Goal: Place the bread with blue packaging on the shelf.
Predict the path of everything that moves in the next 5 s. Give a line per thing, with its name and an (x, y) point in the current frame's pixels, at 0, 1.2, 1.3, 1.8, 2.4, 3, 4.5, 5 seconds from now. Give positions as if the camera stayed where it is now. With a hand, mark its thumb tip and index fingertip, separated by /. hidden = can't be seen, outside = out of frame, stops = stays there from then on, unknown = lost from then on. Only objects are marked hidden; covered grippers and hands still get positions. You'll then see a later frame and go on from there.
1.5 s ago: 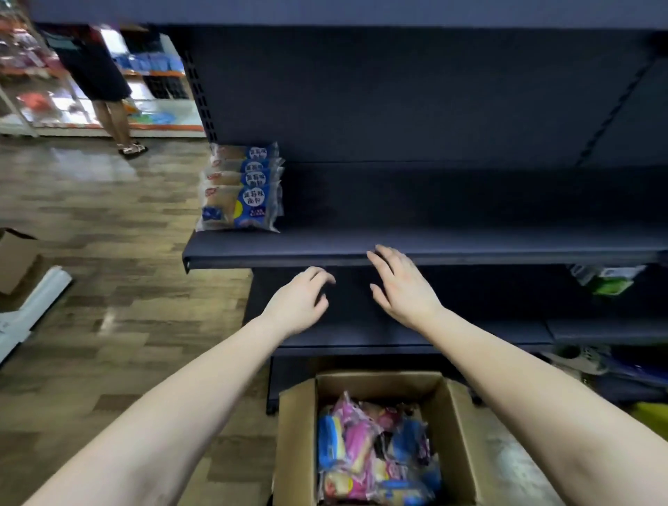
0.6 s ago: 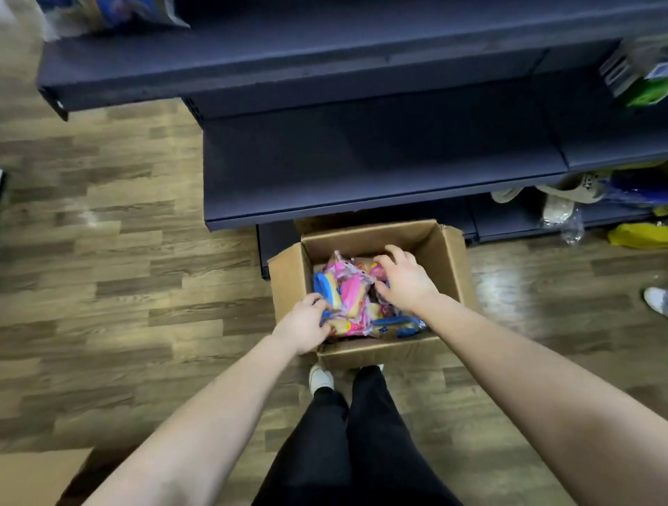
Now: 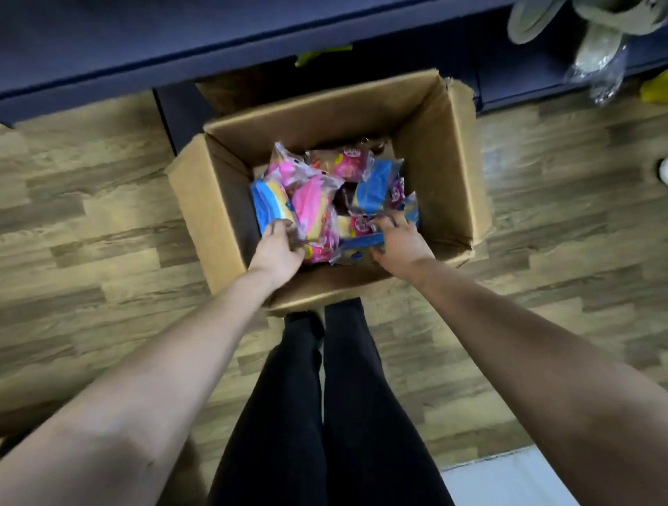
blue-wrapped bread pack: (271, 208) (301, 216) (296, 208) (261, 187) hidden hidden hidden hidden
blue-wrapped bread pack: (362, 244) (352, 249) (353, 241) (340, 146) hidden hidden hidden hidden
left hand: (298, 247)/(288, 223) (315, 224)/(275, 192) (314, 216)/(269, 185) (287, 201)/(215, 145) unknown
right hand: (372, 247)/(375, 217) (326, 251)/(350, 232) (331, 246)/(354, 214) (321, 150)/(351, 83) unknown

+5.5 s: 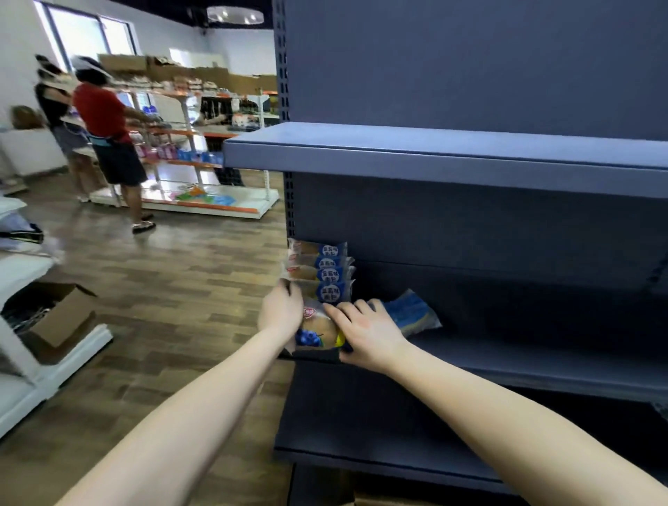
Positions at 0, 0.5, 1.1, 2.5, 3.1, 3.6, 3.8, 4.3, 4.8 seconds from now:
blue-wrapped bread pack: (410, 314) (410, 314) (410, 314) (410, 314) (441, 293) (433, 309) (421, 321) (419, 318) (425, 306)
blue-wrapped bread pack: (326, 328) (308, 327) (416, 309) (378, 260) stops
left hand: (288, 280)/(290, 288) (235, 291)/(246, 311) (365, 316)/(362, 329) (390, 335)/(387, 328) (392, 334)/(390, 321) (396, 336)/(390, 313) (397, 341)/(394, 310) (397, 331)/(399, 308) (408, 297)/(401, 297)
right hand: (345, 363)/(332, 309) (328, 363)/(318, 313) (431, 359)/(433, 312) (375, 279)/(374, 247) (426, 298)/(444, 283) (418, 326)/(437, 300) (428, 346)/(427, 305) (436, 332)/(436, 302) (442, 344)/(454, 309)

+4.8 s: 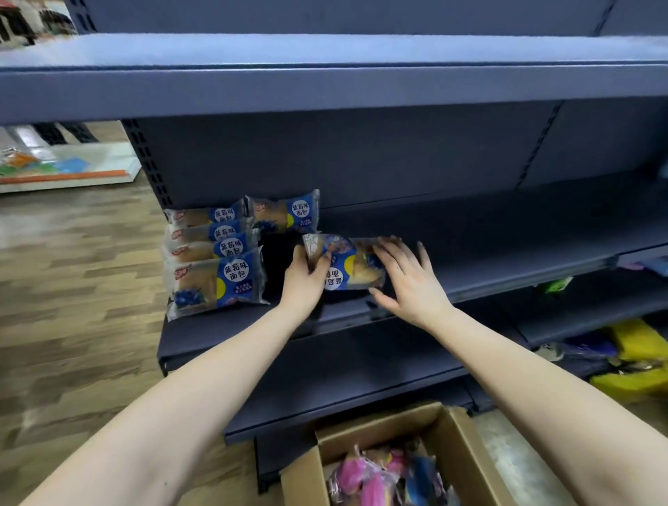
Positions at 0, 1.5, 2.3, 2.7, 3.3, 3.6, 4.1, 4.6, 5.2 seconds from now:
blue-wrapped bread pack: (349, 264) (333, 264) (305, 238) (293, 231) (292, 231) (289, 232) (294, 231) stops
left hand: (328, 252)/(321, 252) (312, 267)/(310, 258) (258, 298)/(241, 272) (258, 298)/(241, 269) (259, 300)/(242, 269) (259, 302)/(241, 271) (393, 339)/(405, 303) (463, 414)/(473, 384) outside/(429, 489)
right hand: (371, 292)/(376, 252) (339, 306)/(331, 242) (316, 255)/(299, 210) (303, 247)/(280, 213) (281, 253)/(291, 216) (287, 258)/(296, 224) (408, 286)/(415, 260) (528, 402)/(536, 376) outside/(476, 494)

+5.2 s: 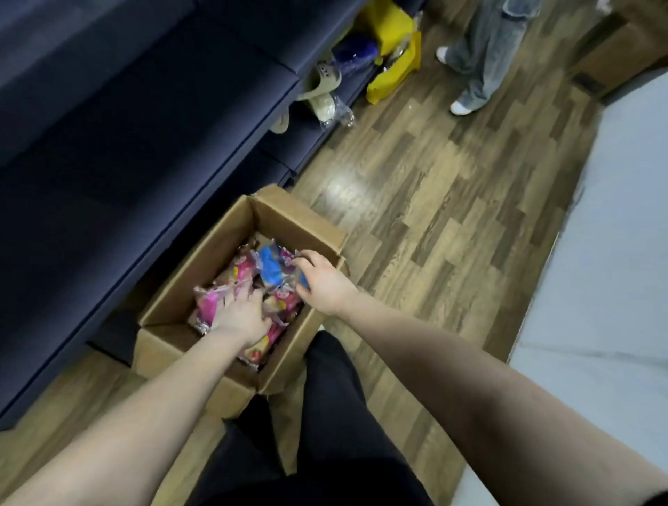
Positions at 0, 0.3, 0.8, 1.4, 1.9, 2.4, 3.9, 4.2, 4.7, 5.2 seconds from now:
blue-wrapped bread pack: (270, 265) (270, 265) (270, 265) (267, 267) (236, 276) (213, 228) outside outside outside outside
blue-wrapped bread pack: (302, 278) (302, 278) (296, 273) (289, 268) (274, 257) (278, 186) outside outside outside outside
left hand: (271, 314)/(260, 283) (248, 359)/(236, 337) (267, 286)/(257, 277) (277, 279)/(253, 266) (248, 293)/(226, 287) (227, 248)/(188, 226) outside outside outside outside
right hand: (296, 281)/(295, 258) (280, 302)/(277, 284) (290, 265)/(298, 268) (285, 274)/(299, 279) (272, 263)/(290, 246) (273, 186)/(297, 167) outside outside outside outside

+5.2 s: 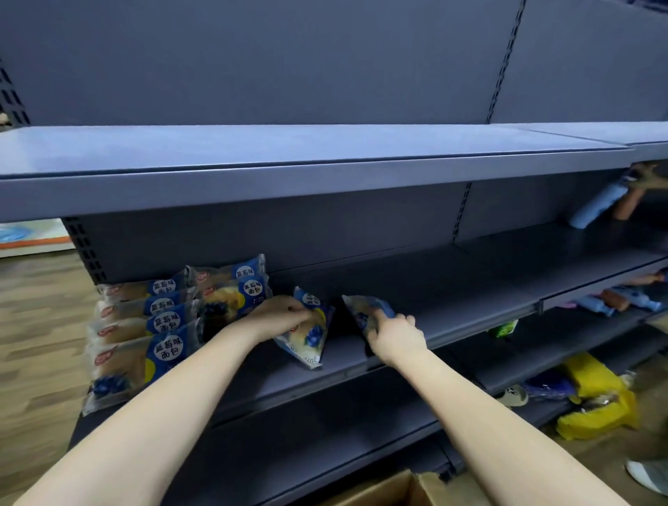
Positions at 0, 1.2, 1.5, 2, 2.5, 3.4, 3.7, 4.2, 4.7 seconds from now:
blue-wrapped bread pack: (307, 328) (307, 325) (314, 330) (306, 334) (305, 335) (284, 316) (245, 306) (242, 311) (240, 311)
blue-wrapped bread pack: (371, 315) (372, 310) (367, 309) (367, 324) (368, 328) (369, 324) (363, 322) (330, 324) (307, 307)
left hand: (313, 311)/(306, 322) (317, 355)/(299, 309) (312, 362)/(306, 312) (289, 355)/(287, 314) (298, 360)/(300, 319) (302, 334)/(301, 286) (266, 320)/(266, 276) (268, 328)/(261, 283) (239, 334)/(225, 286)
right hand: (372, 329)/(374, 307) (353, 336)/(393, 311) (366, 336)/(383, 300) (377, 316)/(380, 322) (387, 338)/(355, 303) (356, 343)/(363, 300) (348, 339)/(356, 298) (315, 340)/(322, 299) (290, 329)/(305, 290)

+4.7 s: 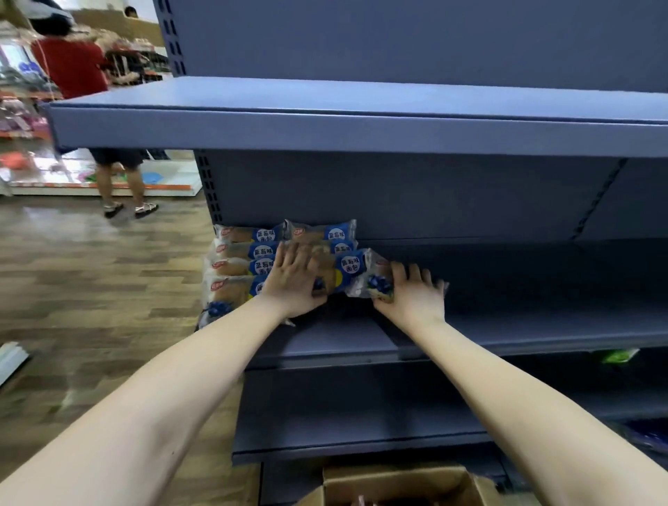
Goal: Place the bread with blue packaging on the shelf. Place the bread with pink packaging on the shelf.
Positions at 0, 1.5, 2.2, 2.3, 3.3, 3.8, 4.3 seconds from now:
blue-wrapped bread pack: (392, 280) (333, 298) (331, 300) (331, 300) (331, 300) hidden hidden
left hand: (328, 291)/(321, 244) (311, 291)/(292, 249) (480, 399)/(473, 364) (497, 415)/(500, 377) outside outside outside
right hand: (375, 297)/(396, 262) (334, 307)/(338, 264) (499, 357)/(517, 331) (517, 381)/(537, 350) outside outside outside

